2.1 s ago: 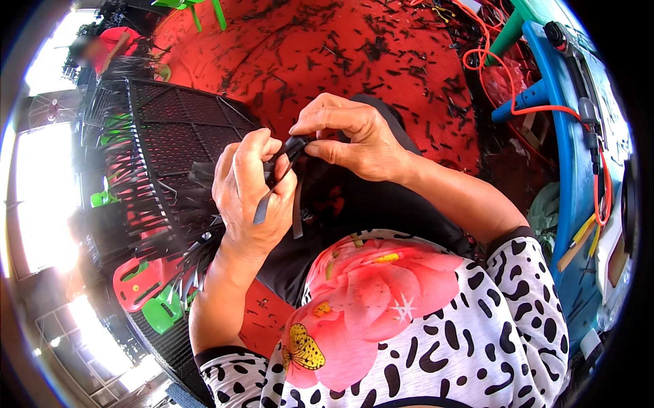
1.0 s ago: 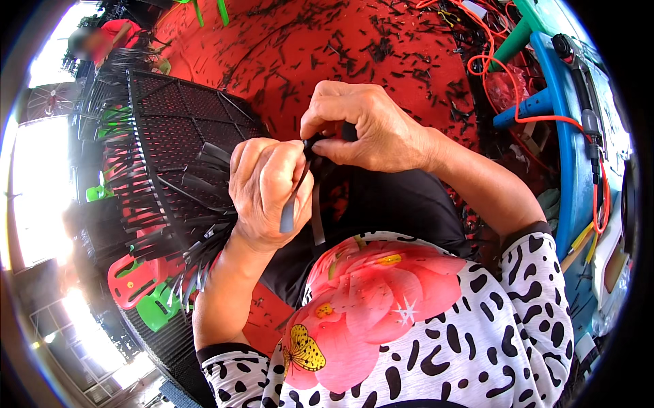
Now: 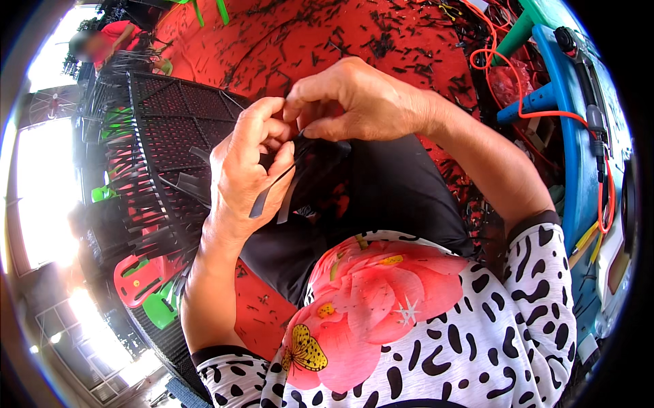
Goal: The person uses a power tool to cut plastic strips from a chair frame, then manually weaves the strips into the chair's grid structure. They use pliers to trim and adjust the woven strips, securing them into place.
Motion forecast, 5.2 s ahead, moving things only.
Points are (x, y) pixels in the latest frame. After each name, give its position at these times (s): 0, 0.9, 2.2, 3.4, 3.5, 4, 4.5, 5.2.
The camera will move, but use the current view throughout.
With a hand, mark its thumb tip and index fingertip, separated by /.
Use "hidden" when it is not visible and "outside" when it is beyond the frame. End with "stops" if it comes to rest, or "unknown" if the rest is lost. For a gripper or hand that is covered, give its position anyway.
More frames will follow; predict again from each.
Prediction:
black woven chair frame: (192, 141) (193, 134) (203, 127) (181, 152) (181, 153) (179, 150) (179, 151) (176, 155)
black plastic strip: (269, 188) (273, 202) (264, 213) (328, 156) (327, 156) (318, 152) (320, 157) (326, 163)
left hand: (287, 144)/(276, 100) (280, 138)/(267, 93) (287, 136)/(279, 101) (291, 132)/(294, 130) stops
right hand: (314, 134)/(302, 124) (306, 127)/(263, 117) (307, 128)/(295, 118) (343, 168)/(359, 180) (340, 168)/(360, 180) (328, 159)/(341, 177) (330, 162)/(349, 177) (326, 150)/(332, 168)

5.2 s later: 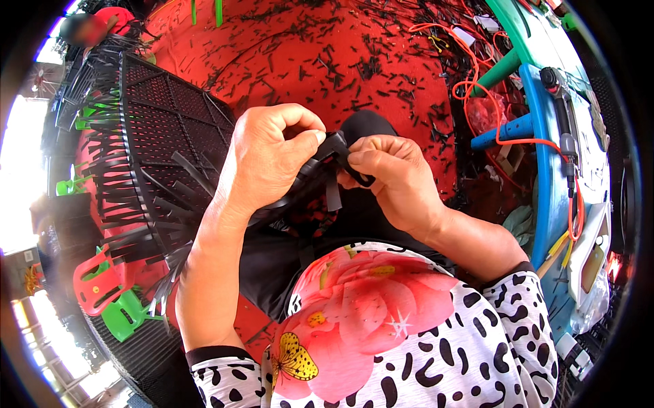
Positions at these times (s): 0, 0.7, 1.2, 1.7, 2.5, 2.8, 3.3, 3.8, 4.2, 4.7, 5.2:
black woven chair frame: (184, 138) (186, 136) (186, 142) (187, 140) (192, 126) (195, 125) (200, 127) (200, 127) (198, 129) (197, 129) (189, 138)
black plastic strip: (349, 167) (342, 149) (330, 134) (336, 142) (312, 98) (312, 92) (308, 93) (305, 95) (304, 99) (311, 113) (311, 113)
left hand: (316, 136)/(318, 135) (313, 133)/(314, 140) (311, 138)/(310, 145) (313, 149)/(319, 142) (311, 146)/(314, 143) (311, 147)/(314, 145) (312, 147)/(311, 144) (312, 145)/(310, 147) (311, 145)/(310, 147) (311, 145)/(313, 144) (310, 144)/(313, 142)
right hand: (351, 155)/(355, 173) (342, 160)/(355, 166) (332, 148)/(354, 153) (319, 115)/(321, 116) (316, 126)/(323, 128) (312, 119)/(325, 124) (309, 116)/(323, 127) (307, 115)/(322, 121) (306, 127)/(323, 127) (337, 116)/(357, 116) (344, 171)/(364, 165)

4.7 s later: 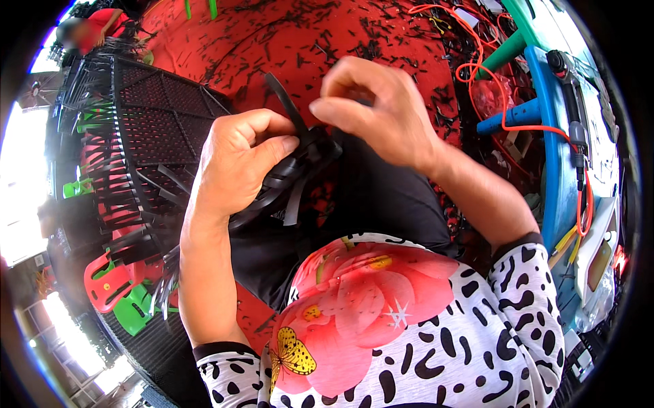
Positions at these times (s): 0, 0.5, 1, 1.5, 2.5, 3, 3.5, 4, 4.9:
black woven chair frame: (174, 136) (169, 144) (165, 151) (162, 150) (168, 141) (173, 131) (183, 131) (187, 133) (209, 122)
black plastic strip: (289, 106) (289, 106) (299, 113) (295, 120) hidden hidden hidden hidden hidden
black plastic strip: hidden hidden hidden hidden hidden (291, 171) (305, 196) (303, 205) (308, 212)
left hand: (292, 140)/(294, 138) (291, 139)/(296, 136) (294, 140)/(298, 117) (290, 141)/(276, 88) (296, 143)/(290, 94) (290, 149)/(292, 99) (285, 145)/(302, 122) (291, 153)/(302, 138) (298, 156)/(317, 138)
right hand: (314, 108)/(338, 106) (328, 166)/(347, 160) (335, 163)/(346, 155) (329, 163)/(321, 119) (359, 84)/(333, 96) (316, 133)/(316, 125) (313, 142)/(312, 125) (318, 147)/(310, 136) (332, 148)/(302, 122)

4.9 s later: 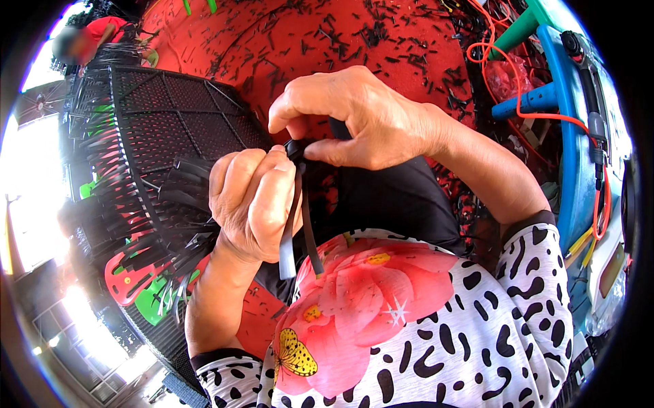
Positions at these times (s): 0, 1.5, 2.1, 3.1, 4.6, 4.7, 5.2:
black woven chair frame: (187, 143) (180, 164) (170, 165) (170, 175) (174, 187) (173, 189) (170, 180)
black plastic strip: (290, 224) (283, 228) (278, 228) (263, 191) (266, 171) (267, 174) (315, 166)
left hand: (281, 165)/(294, 149) (281, 189)/(266, 186) (268, 170)/(245, 137) (267, 159)/(258, 108) (274, 165)/(242, 124) (274, 161)/(239, 128) (272, 161)/(238, 134)
right hand: (317, 153)/(281, 130) (315, 175)/(303, 162) (303, 160)/(281, 149) (296, 143)/(288, 130) (317, 160)/(301, 139) (309, 189)/(291, 170) (333, 183)/(346, 197)

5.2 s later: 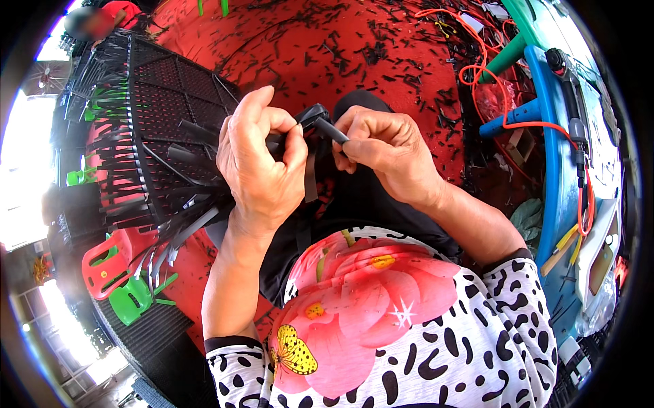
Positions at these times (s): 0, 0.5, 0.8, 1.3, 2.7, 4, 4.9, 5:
black woven chair frame: (189, 124) (188, 122) (187, 123) (187, 123) (171, 123) (194, 113) (209, 97) (210, 97)
black plastic strip: (331, 131) (332, 117) (340, 108) (320, 110) (315, 142) (329, 136) (322, 162) (321, 162)
left hand: (288, 128)/(270, 88) (289, 129)/(274, 97) (284, 126)/(284, 106) (291, 124)/(290, 111) (301, 161)/(293, 153) (301, 117)/(303, 67) (300, 119)/(299, 65) (299, 121)/(297, 70)
right hand: (346, 146)/(356, 163) (344, 131)/(358, 155) (349, 130)/(350, 143) (334, 125)/(321, 103) (332, 130)/(323, 114) (356, 85)/(328, 97) (324, 126)/(327, 107) (323, 128)/(328, 109)

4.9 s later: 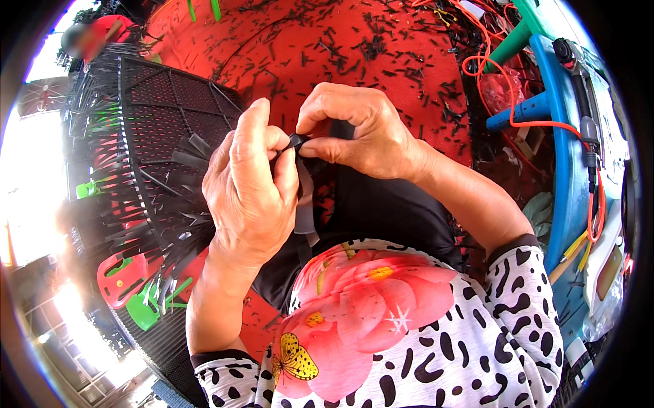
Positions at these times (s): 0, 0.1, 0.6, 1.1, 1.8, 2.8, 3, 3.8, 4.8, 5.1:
black woven chair frame: (182, 141) (183, 140) (178, 130) (162, 180) (155, 190) (147, 185) (151, 184) (148, 193) (176, 113) (188, 101)
black plastic strip: (304, 194) (303, 194) (255, 193) (258, 155) (268, 155) (264, 170) (266, 170) (258, 170) (271, 234) (272, 230)
yellow-handled pliers: (580, 246) (580, 246) (580, 246) (580, 246) (580, 246) (574, 271) (573, 289) (573, 289) hidden hidden
pointed metal weaving tool with white handle: hidden hidden hidden hidden hidden (574, 253) (580, 265) (606, 242) (351, 72) (334, 61)
left hand: (280, 149)/(264, 99) (278, 151)/(262, 104) (254, 158)/(257, 97) (265, 149)/(269, 122) (263, 150)/(258, 149) (261, 164)/(258, 162) (265, 163)/(261, 162) (266, 163)/(261, 161) (265, 162)/(259, 147) (269, 162)/(262, 144)
right hand: (307, 151)/(307, 132) (306, 154)/(309, 133) (330, 165)/(333, 157) (569, 210)/(573, 206) (580, 291)/(581, 289) (572, 271)/(574, 269) (574, 285)/(578, 283) (606, 254)/(606, 250) (334, 93)/(344, 85) (309, 92)/(327, 78)

